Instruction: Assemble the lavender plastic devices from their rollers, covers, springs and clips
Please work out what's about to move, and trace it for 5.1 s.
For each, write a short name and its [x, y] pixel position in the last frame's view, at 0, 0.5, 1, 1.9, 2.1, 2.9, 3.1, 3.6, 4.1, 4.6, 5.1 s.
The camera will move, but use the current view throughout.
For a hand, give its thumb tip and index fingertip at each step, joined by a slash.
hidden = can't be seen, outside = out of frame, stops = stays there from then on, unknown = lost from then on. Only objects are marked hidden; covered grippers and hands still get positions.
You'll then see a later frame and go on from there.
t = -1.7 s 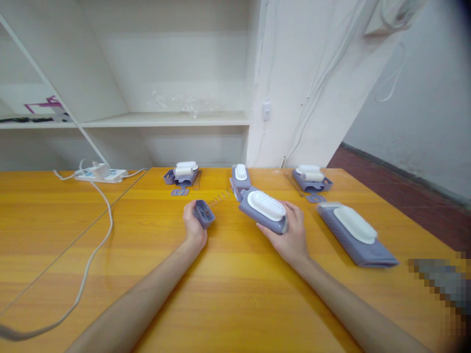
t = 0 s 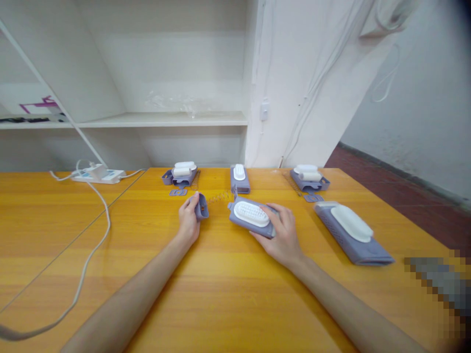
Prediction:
lavender device with white brush: [252, 219] [245, 227] [259, 213] [260, 211] [257, 214] [247, 224] [244, 226] [245, 223] [244, 225] [244, 227] [242, 228]
lavender end cap with spring: [202, 207] [207, 210] [199, 206] [201, 206] [202, 206] [205, 209] [215, 216] [215, 215] [216, 216] [219, 216] [221, 219]
left hand: [200, 194]/[200, 197] [209, 198]/[211, 196] [194, 192]/[197, 195] [198, 194]/[197, 197] [199, 194]/[198, 197] [208, 197]/[209, 197] [220, 205]/[221, 202] [223, 208]/[223, 201] stops
right hand: [257, 230]/[261, 207] [252, 241]/[252, 217] [260, 225]/[271, 203] [260, 223]/[272, 202] [259, 226]/[268, 204] [255, 237]/[256, 215] [253, 238]/[253, 217] [251, 237]/[251, 213] [252, 238]/[249, 215] [252, 240]/[250, 217] [251, 243]/[248, 219]

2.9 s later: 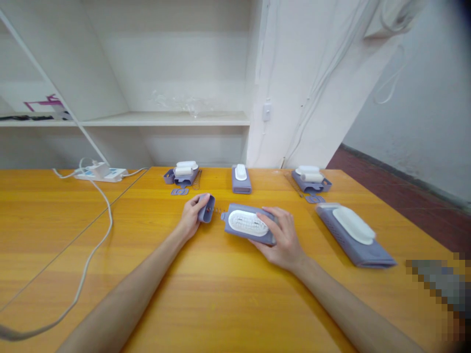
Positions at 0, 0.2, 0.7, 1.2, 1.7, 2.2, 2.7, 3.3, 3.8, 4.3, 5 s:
lavender device with white brush: [249, 225] [246, 226] [246, 223] [246, 225] [246, 227] [244, 228] [243, 229] [243, 227] [245, 228] [250, 231] [248, 248]
lavender end cap with spring: [207, 209] [217, 216] [217, 214] [218, 216] [221, 216] [222, 219] [222, 220] [221, 219] [223, 219] hidden hidden
left hand: [210, 197]/[211, 196] [222, 205]/[223, 202] [225, 208]/[225, 201] [226, 210]/[225, 200] [229, 212]/[228, 202] [226, 211]/[228, 203] [227, 211]/[230, 207] [226, 209]/[227, 209] [230, 212]/[230, 210] [250, 247]/[249, 217] [247, 273]/[253, 243]
right hand: [257, 237]/[258, 215] [255, 239]/[255, 217] [252, 237]/[253, 214] [254, 238]/[251, 216] [254, 240]/[252, 217] [252, 243]/[251, 219] [251, 245]/[250, 220] [251, 243]/[252, 218] [251, 243]/[251, 218] [252, 240]/[254, 214] [257, 233]/[250, 222]

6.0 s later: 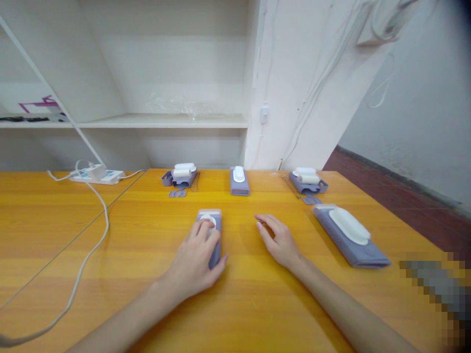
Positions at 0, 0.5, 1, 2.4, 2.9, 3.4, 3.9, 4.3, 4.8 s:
lavender device with white brush: [210, 236] [159, 237] [144, 237] [136, 239] stops
left hand: [223, 255]/[220, 245] [162, 249]/[162, 244] [145, 247]/[146, 242] [234, 228]/[227, 233] stops
right hand: [260, 226]/[254, 219] [260, 227]/[254, 219] [259, 227]/[253, 220] [253, 235]/[246, 230] stops

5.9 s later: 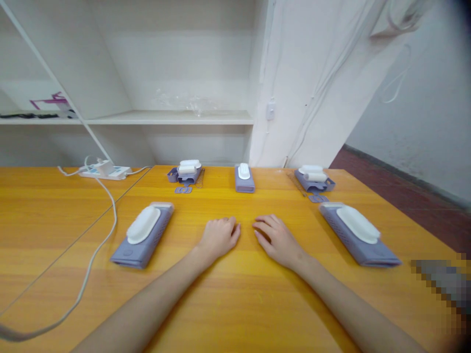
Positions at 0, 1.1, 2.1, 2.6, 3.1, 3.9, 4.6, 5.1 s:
white roller: [317, 176] [317, 176] [317, 176] [314, 176] hidden hidden hidden [239, 225]
left hand: [240, 225]/[233, 229] [240, 226]/[233, 229] [239, 225]/[232, 230] [238, 225]/[232, 230] [238, 225]/[232, 230] [240, 225]/[233, 227] [253, 242]/[249, 212] [245, 230]/[247, 216]
right hand: [259, 232]/[252, 227] [259, 232]/[252, 227] [282, 205]/[279, 192] [307, 174]/[312, 163] unknown

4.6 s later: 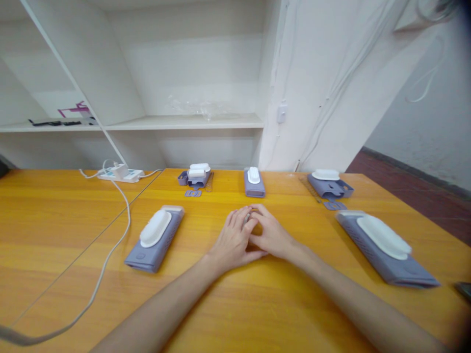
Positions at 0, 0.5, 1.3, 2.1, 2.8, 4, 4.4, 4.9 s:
white oval brush: [325, 175] [325, 175] [322, 173] [323, 176] [269, 210] [267, 227] stops
left hand: [266, 252]/[262, 220] [257, 239]/[260, 224] stops
right hand: [247, 234]/[242, 223] [276, 200]/[272, 190] [314, 175]/[324, 163] [316, 177]/[328, 173] [267, 209]/[268, 206] [312, 180]/[317, 174] [315, 185]/[324, 181] [314, 186]/[327, 182]

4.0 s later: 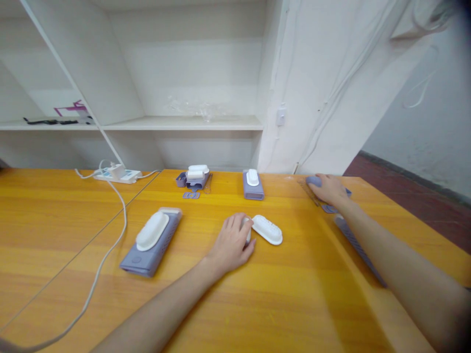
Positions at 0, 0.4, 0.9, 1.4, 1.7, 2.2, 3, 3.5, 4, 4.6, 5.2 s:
white roller: [249, 231] [248, 231] [249, 231] [248, 231] [248, 231] [248, 232] [245, 229] [244, 229] [248, 231] [249, 233] [255, 242]
white oval brush: [267, 229] [267, 229] [267, 229] [267, 229] [267, 229] [267, 229] [264, 240] [263, 241] [257, 237] [242, 226] [234, 225]
lavender slotted device housing: [320, 185] [318, 186] [318, 186] [310, 178] [278, 205] [275, 219] stops
left hand: [254, 241]/[256, 224] [254, 241]/[255, 224] [254, 240]/[255, 223] [254, 241]/[255, 224] [254, 241]/[255, 223] [254, 241]/[255, 225] [251, 235]/[249, 219] [248, 233]/[249, 217] [251, 238]/[252, 219] [251, 239]/[254, 222] [256, 248]/[263, 231]
right hand: [310, 183]/[316, 177] [313, 188]/[322, 184] [312, 189]/[325, 185] [301, 182]/[315, 176] [277, 213]/[281, 202] [276, 225]/[276, 214] [265, 256]/[262, 234] [263, 258]/[259, 235] [260, 255]/[263, 242] [264, 250]/[259, 236] [268, 247]/[264, 232]

